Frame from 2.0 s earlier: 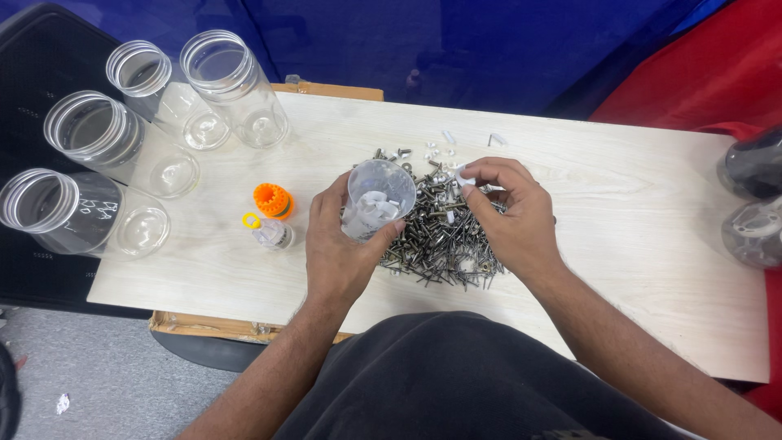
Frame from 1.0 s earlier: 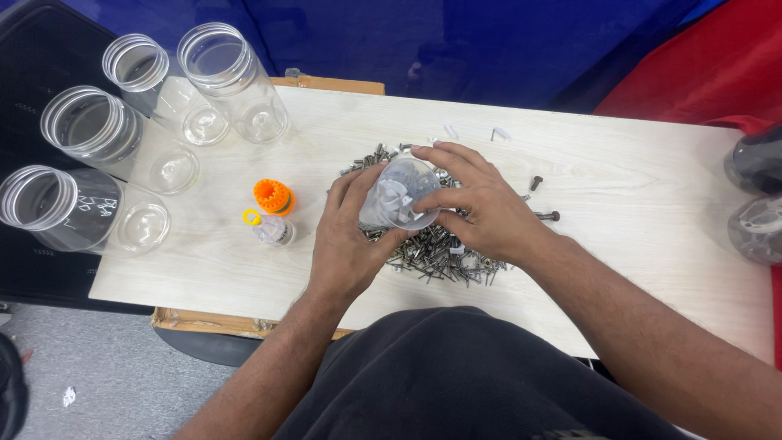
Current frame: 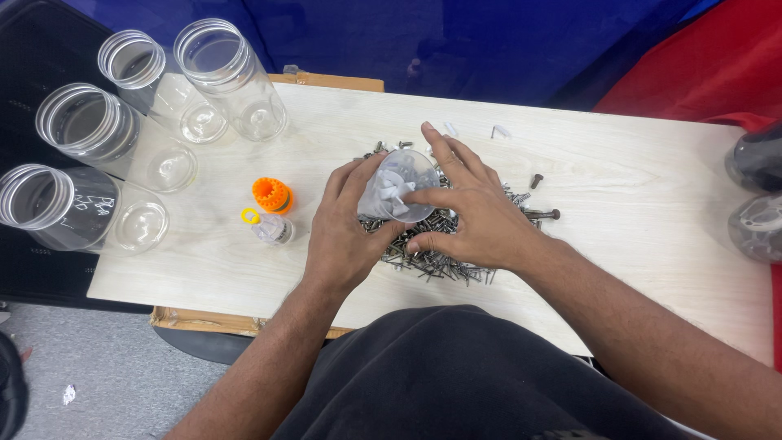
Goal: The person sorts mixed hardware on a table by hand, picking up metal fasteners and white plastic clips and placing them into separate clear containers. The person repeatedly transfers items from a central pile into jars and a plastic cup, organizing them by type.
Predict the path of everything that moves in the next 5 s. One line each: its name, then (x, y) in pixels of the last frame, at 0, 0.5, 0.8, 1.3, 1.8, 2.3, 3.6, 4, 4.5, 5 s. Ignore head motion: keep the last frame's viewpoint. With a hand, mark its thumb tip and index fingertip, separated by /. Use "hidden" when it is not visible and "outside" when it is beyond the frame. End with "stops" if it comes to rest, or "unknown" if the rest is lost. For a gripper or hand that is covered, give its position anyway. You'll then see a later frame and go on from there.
translucent plastic cup with blue flowers: (398, 189) (426, 192) (449, 181) (415, 197) (390, 190) (386, 186) (360, 173) (354, 182) (356, 189) (366, 192)
left hand: (411, 225)/(384, 157) (440, 230)/(416, 155) (433, 223)/(445, 140) (430, 199)/(412, 155) (420, 164)/(388, 165) (412, 156)/(382, 160) (381, 204)/(335, 136) (378, 214)/(330, 152) (378, 222)/(332, 159) (387, 224)/(342, 161)
right hand: (410, 257)/(409, 209) (455, 146)/(420, 143) (464, 157)/(430, 153) (456, 164)/(424, 168) (448, 170)/(415, 178) (446, 157)/(417, 177) (473, 201)/(474, 197) (462, 216)/(463, 201) (459, 217)/(464, 207) (462, 217)/(471, 208)

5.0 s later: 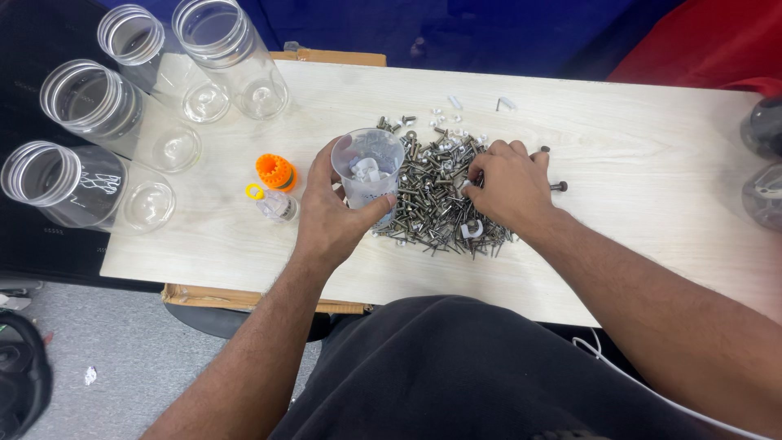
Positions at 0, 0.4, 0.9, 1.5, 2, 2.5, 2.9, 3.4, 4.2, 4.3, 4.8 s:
large curved white cable clip: hidden (470, 176) (470, 176) (475, 174) (492, 164) (557, 171) (564, 173) (557, 175) (547, 179) (548, 173) (552, 140)
right hand: (467, 196)/(476, 186) (473, 189)/(483, 187) (485, 165)/(473, 167) (478, 187)/(482, 185) (505, 166)/(496, 164) (547, 163)/(549, 157) (535, 183)/(539, 179) (533, 192)/(532, 187) (537, 185)/(539, 179) (550, 167)/(550, 169) (519, 150)/(518, 148)

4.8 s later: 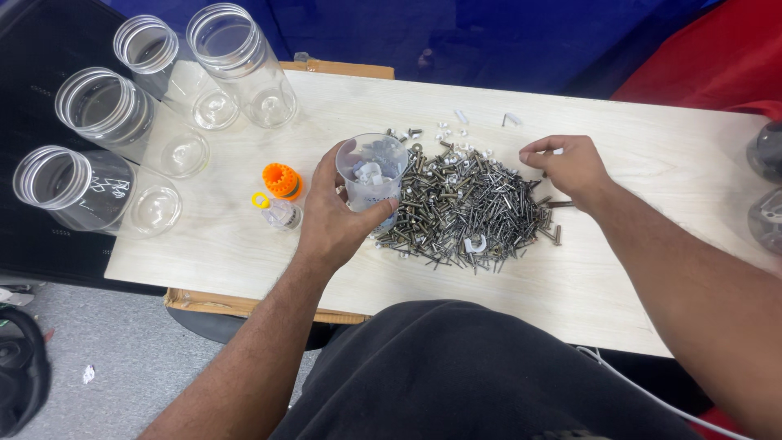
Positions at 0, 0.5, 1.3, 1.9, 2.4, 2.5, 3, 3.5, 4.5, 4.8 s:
translucent plastic cup with blue flowers: (371, 174) (372, 176) (372, 175) (368, 176) (368, 175) (369, 175) (381, 173) (392, 177) (407, 189) (407, 188)
large curved white cable clip: (557, 152) (543, 160) (525, 144) (511, 141) (509, 143) (505, 144) (517, 149) (496, 170) (423, 172) (420, 175)
left hand: (392, 203)/(349, 142) (393, 205)/(349, 145) (393, 205)/(348, 144) (388, 206)/(344, 145) (389, 205)/(345, 144) (390, 205)/(346, 144) (401, 206)/(360, 142) (410, 211)/(372, 144) (425, 226)/(390, 155) (425, 228)/(389, 156)
right hand: (524, 161)/(524, 159) (525, 178)/(524, 174) (498, 158)/(496, 148) (498, 152)/(503, 149) (493, 156)/(502, 149) (494, 156)/(499, 149) (520, 134)/(512, 138) (492, 154)/(464, 149) (424, 175)/(411, 152) (426, 178)/(411, 147)

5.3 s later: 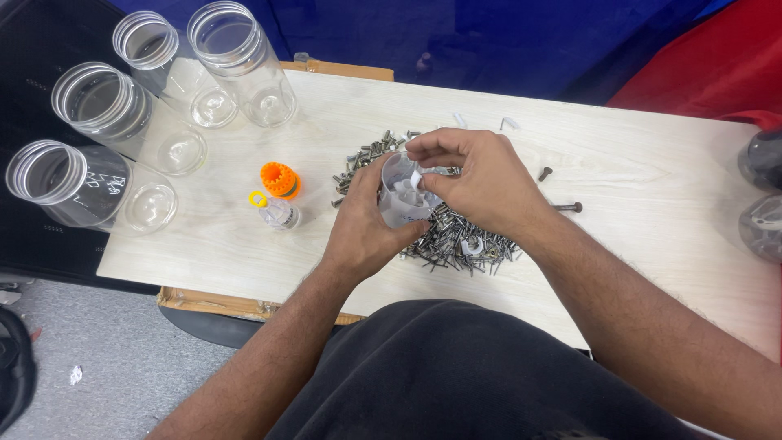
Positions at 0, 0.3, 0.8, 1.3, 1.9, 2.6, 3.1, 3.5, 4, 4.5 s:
translucent plastic cup with blue flowers: (408, 189) (409, 188) (395, 186) (388, 186) (405, 188) (392, 181) stops
white cable clip with nail: (510, 123) (510, 123) (510, 123) (510, 123) (510, 123) (515, 126) (477, 122) (470, 129) (461, 137) (486, 128)
slim white cable clip: (459, 120) (459, 120) (459, 120) (459, 120) (459, 120) (459, 120) hidden hidden hidden (482, 130)
left hand: (428, 227)/(393, 155) (425, 227)/(390, 155) (413, 222)/(374, 151) (406, 222)/(367, 153) (420, 226)/(385, 155) (410, 217)/(370, 147) stops
right hand: (422, 181)/(411, 149) (437, 162)/(427, 147) (487, 161)/(483, 155) (503, 170)/(504, 164) (433, 170)/(427, 158) (515, 127)/(511, 119) (470, 131)/(469, 126) (452, 133)/(442, 124) (457, 147)/(453, 141) (482, 117)/(480, 113)

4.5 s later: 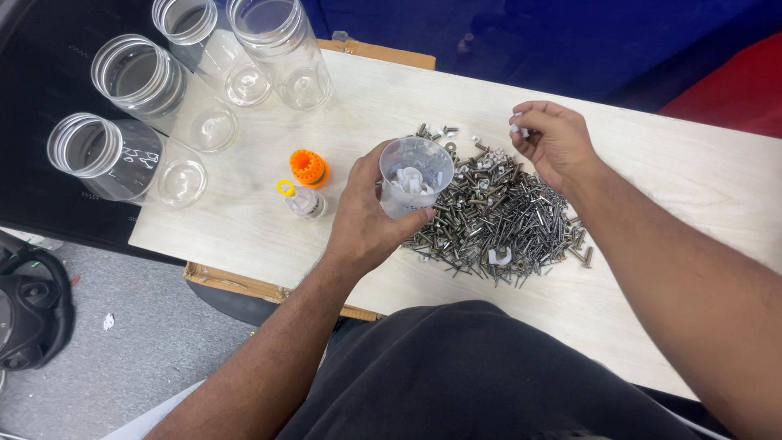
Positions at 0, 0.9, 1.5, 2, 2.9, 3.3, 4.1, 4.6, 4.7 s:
translucent plastic cup with blue flowers: (413, 177) (436, 186) (432, 189) (397, 184) (390, 182) (390, 184) (420, 188) (412, 190) (412, 191)
white cable clip with nail: (518, 127) (494, 166) hidden hidden hidden hidden hidden hidden hidden
slim white cable clip: (514, 130) (487, 166) hidden hidden hidden hidden hidden hidden hidden
small white cable clip: hidden hidden hidden hidden hidden (514, 151) (445, 167) hidden hidden
left hand: (431, 216)/(395, 142) (451, 226)/(418, 147) (447, 229)/(413, 152) (415, 218)/(374, 149) (412, 215)/(363, 152) (414, 215)/(367, 151) (436, 228)/(400, 150) (430, 225)/(391, 151) (429, 226)/(391, 153)
right hand: (515, 116)/(514, 111) (475, 151)/(449, 135) (455, 166)/(423, 136) (512, 158)/(506, 142) (501, 163)/(494, 155) (522, 158)/(522, 151) (448, 176)/(440, 154) (503, 144)/(498, 130) (512, 151)/(506, 140)

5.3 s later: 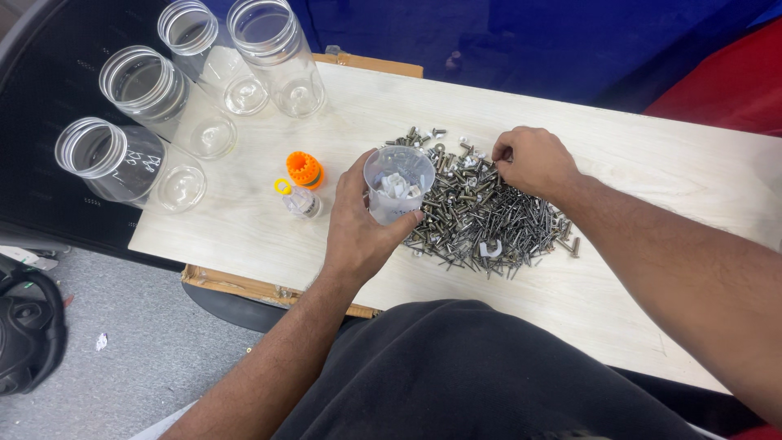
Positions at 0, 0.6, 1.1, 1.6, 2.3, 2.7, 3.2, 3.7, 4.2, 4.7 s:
translucent plastic cup with blue flowers: (397, 185) (409, 188) (398, 191) (394, 191) (395, 193) (404, 190) (406, 189) (351, 172) (342, 177) (343, 183)
small white cable clip: hidden hidden hidden hidden (481, 155) (444, 149) hidden hidden hidden hidden
left hand: (419, 217)/(375, 152) (430, 221)/(390, 152) (419, 224)/(376, 157) (416, 222)/(369, 157) (416, 224)/(371, 160) (421, 223)/(380, 156) (425, 225)/(384, 155) (381, 199)/(320, 147) (374, 200)/(309, 155) (375, 207)/(310, 160)
right hand: (502, 167)/(500, 163) (439, 176)/(437, 168) (493, 157)/(483, 151) (484, 163)/(482, 159) (487, 159)/(482, 153) (453, 156)/(449, 146) (429, 178)/(419, 164) (497, 175)/(494, 162) (433, 199)/(434, 188) (437, 215)/(441, 204)

